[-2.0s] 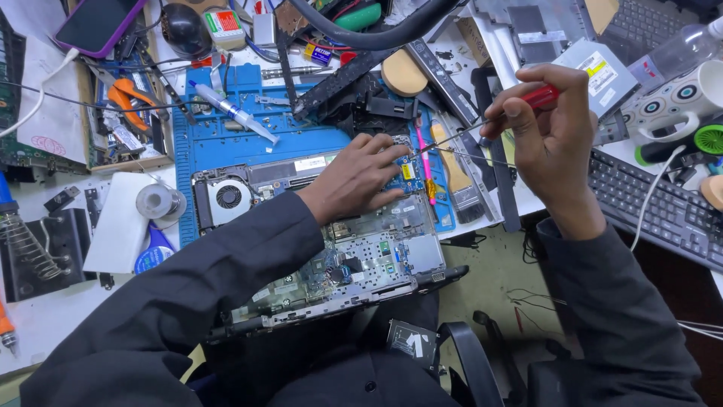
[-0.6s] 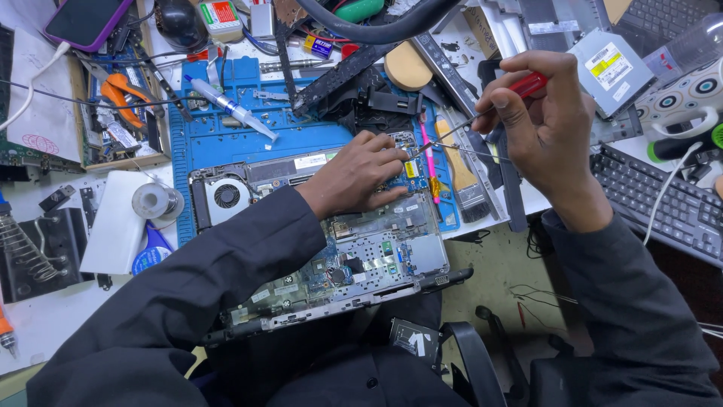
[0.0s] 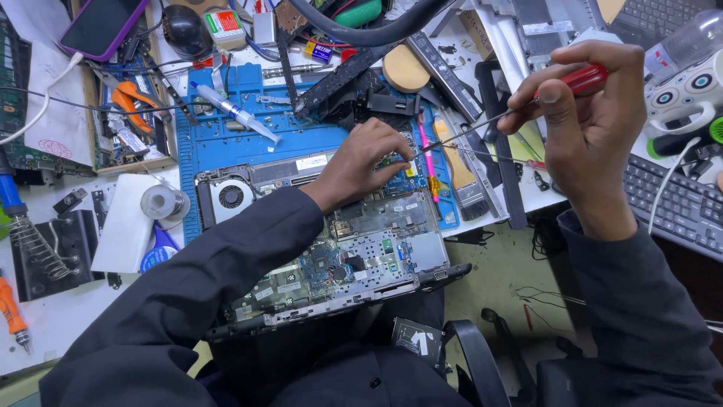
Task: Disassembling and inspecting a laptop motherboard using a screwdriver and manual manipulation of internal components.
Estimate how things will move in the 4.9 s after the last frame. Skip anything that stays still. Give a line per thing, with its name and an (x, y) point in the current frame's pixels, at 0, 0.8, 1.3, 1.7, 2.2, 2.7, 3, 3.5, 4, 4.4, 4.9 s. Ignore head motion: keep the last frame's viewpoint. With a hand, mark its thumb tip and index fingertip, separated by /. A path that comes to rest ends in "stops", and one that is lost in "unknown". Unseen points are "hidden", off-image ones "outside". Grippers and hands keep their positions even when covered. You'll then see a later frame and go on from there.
long red-handled screwdriver: (511, 111) (512, 125) (509, 131) (508, 146) (503, 128) (476, 119) (472, 119) (471, 119) (469, 118) (463, 115) (440, 123)
left hand: (408, 169)/(407, 162) (408, 176)/(403, 171) (412, 174)/(403, 175) (414, 182)/(408, 179) (408, 186)/(402, 156) stops
right hand: (546, 82)/(563, 65) (544, 96)/(560, 82) (539, 102)/(551, 85) (526, 129)/(542, 108) (522, 109)/(539, 90) (494, 97)/(506, 80) (491, 97)/(501, 81) (488, 97)/(499, 83) (478, 99)/(498, 84) (442, 95)/(479, 101) (449, 117)/(424, 86)

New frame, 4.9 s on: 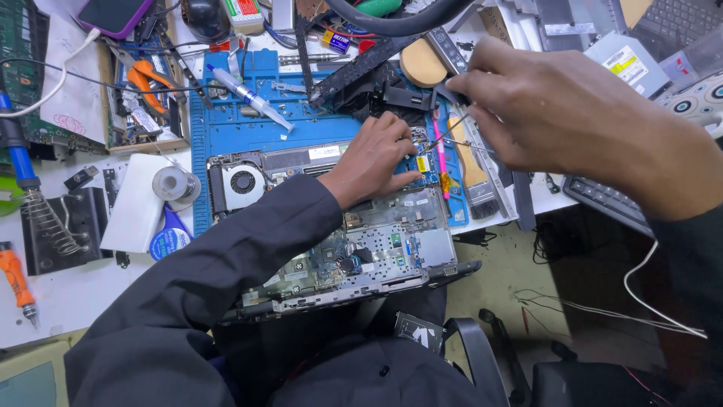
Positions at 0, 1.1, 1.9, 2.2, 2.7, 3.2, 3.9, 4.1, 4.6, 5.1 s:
long red-handled screwdriver: (465, 116) (476, 115) (480, 112) (479, 116) (603, 117) (522, 263) (476, 291) (472, 298) (510, 302) (470, 185)
black laptop bottom cover: (350, 297) (350, 297) (350, 297) (350, 297) (350, 297) (350, 297) (355, 298) (345, 304) (362, 302) (350, 207)
left hand: (421, 176)/(412, 151) (420, 176)/(412, 153) (413, 168)/(407, 154) (409, 169)/(406, 162) (409, 157)/(408, 159) (375, 171)/(385, 163) (249, 349)/(245, 335) (246, 347)/(235, 335) (245, 352)/(227, 334) (245, 229)/(224, 213)
right hand: (476, 110)/(452, 78) (477, 90)/(486, 81) (488, 103)/(476, 83) (491, 111)/(476, 89) (561, 94)/(588, 37) (514, 271)/(506, 256) (453, 298)/(461, 285) (450, 305)/(459, 292) (478, 300)/(491, 267) (451, 177)/(458, 167)

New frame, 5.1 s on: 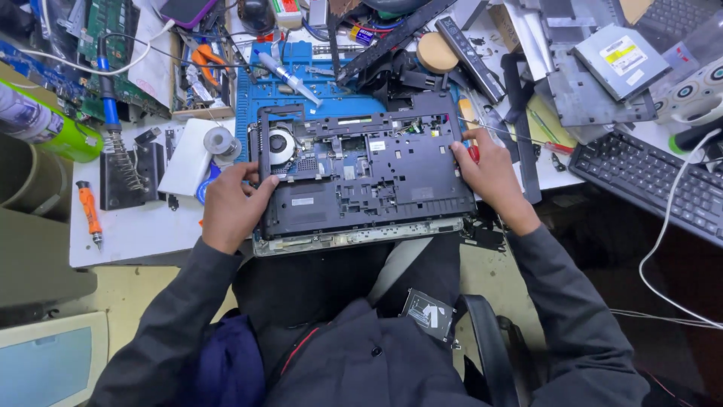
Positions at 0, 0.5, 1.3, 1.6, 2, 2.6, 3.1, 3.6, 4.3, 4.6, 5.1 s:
long red-handled screwdriver: (473, 153) (466, 165) (463, 164) (465, 163) (477, 169) (581, 239) (545, 275) (536, 272) (538, 268) (540, 269) (540, 274)
black laptop bottom cover: (364, 170) (360, 172) (358, 174) (358, 173) (362, 169) (428, 248) (405, 272) (407, 262) (415, 255) stops
left hand: (273, 180)/(256, 168) (276, 187)/(256, 169) (266, 191)/(249, 170) (267, 190)/(250, 169) (268, 188)/(251, 164) (317, 152)/(325, 155) (416, 141)/(416, 123) (411, 130)/(414, 120) (414, 133)/(417, 123) (409, 136)/(418, 118) (407, 134)/(408, 126)
right hand: (455, 144)/(462, 138) (451, 156)/(460, 146) (448, 155)/(457, 144) (449, 153)/(459, 142) (454, 157)/(465, 149) (560, 241)/(565, 227) (517, 281)/(523, 269) (508, 279)/(515, 271) (512, 276)/(512, 262) (513, 277)/(516, 264) (513, 280)/(517, 269)

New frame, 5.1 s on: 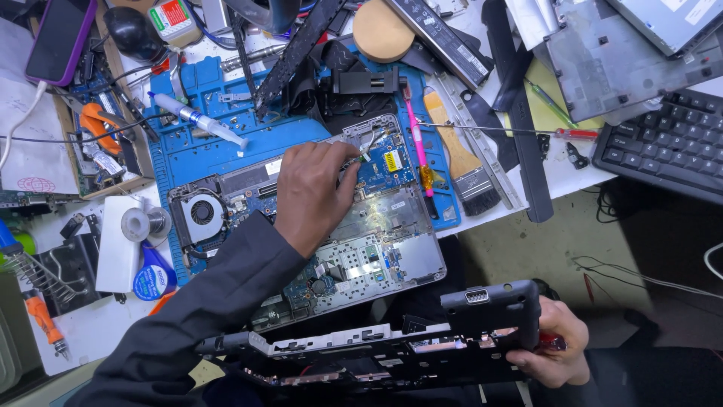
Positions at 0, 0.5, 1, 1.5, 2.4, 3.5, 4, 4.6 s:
long red-handled screwdriver: (550, 343) (548, 338) (525, 317) (500, 294) (573, 313) (476, 178) (471, 175) (427, 160)
black laptop bottom cover: (382, 347) (381, 344) (362, 330) (354, 311) (338, 331) stops
left hand: (357, 165)/(355, 156) (360, 165)/(344, 166) (359, 167)/(348, 163) (359, 158)/(350, 161) (361, 159)/(358, 153) (363, 155)/(359, 155) (362, 160)/(355, 160) (361, 167)/(350, 162)
right hand: (512, 353)/(520, 331) (510, 348)/(519, 328) (490, 328)/(498, 303) (483, 301)/(498, 282) (655, 278)/(644, 259) (477, 142)/(480, 154) (453, 147)/(446, 156) (426, 127)/(430, 137)

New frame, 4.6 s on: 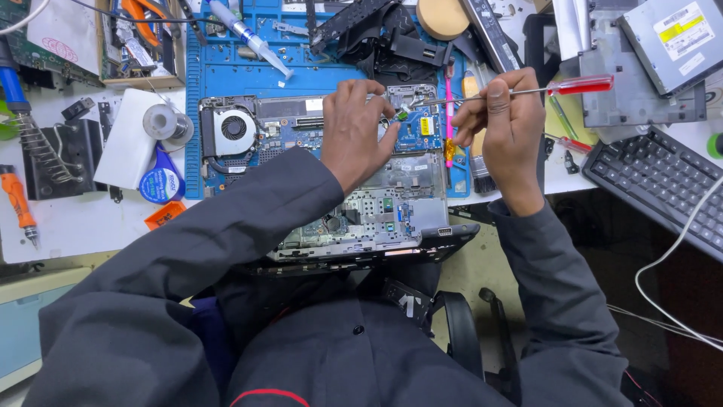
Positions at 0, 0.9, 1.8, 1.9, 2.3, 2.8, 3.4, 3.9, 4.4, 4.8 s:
long red-handled screwdriver: (514, 93) (502, 47) (537, 107) (522, 109) (487, 146) stops
left hand: (397, 124)/(388, 117) (399, 132)/(394, 116) (415, 109)/(393, 104) (413, 102)/(394, 106) (408, 106)/(388, 115) (398, 107)/(384, 119) (404, 110)/(390, 120) (425, 123)/(426, 128) (231, 210)/(241, 188) (230, 284)/(214, 259)
right hand: (497, 81)/(488, 96) (478, 40)/(474, 63) (534, 56)/(525, 110) (506, 89)/(516, 132) (468, 131)/(495, 138) (566, 154)/(576, 161) (496, 170)/(506, 175) (407, 179)/(410, 163) (504, 255)/(513, 258) (457, 315)/(467, 316)

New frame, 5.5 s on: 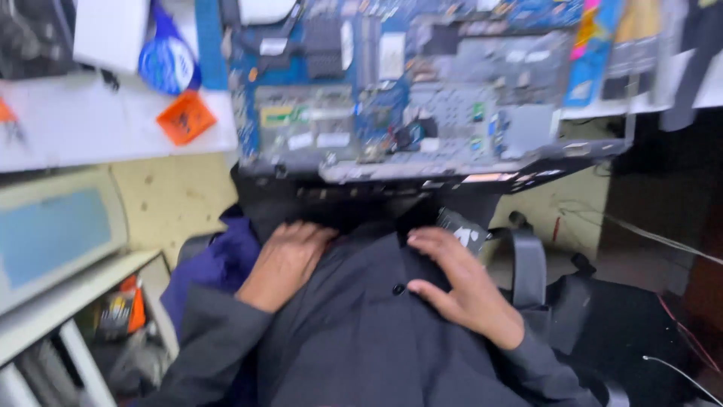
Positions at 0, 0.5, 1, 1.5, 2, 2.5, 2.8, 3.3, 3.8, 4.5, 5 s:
metal tweezers: hidden (660, 28) (660, 28) (660, 28) (660, 6) outside outside (671, 3) (671, 41) (670, 69) (676, 67)
left hand: (329, 247)/(333, 235) (315, 241)/(327, 233) (232, 208)/(227, 191) (215, 191)/(208, 178) (219, 186)/(217, 179) (136, 169)/(131, 163) (99, 182)/(78, 150) (137, 177)/(130, 160) (263, 152)/(261, 134) outside outside
right hand: (412, 286)/(410, 248) (429, 269)/(426, 246) (564, 243)/(541, 245) (708, 138)/(702, 137) (643, 0)/(667, 8) outside/(687, 8) outside (673, 38)/(665, 35) (664, 102)/(677, 73) outside (666, 101)/(686, 91)

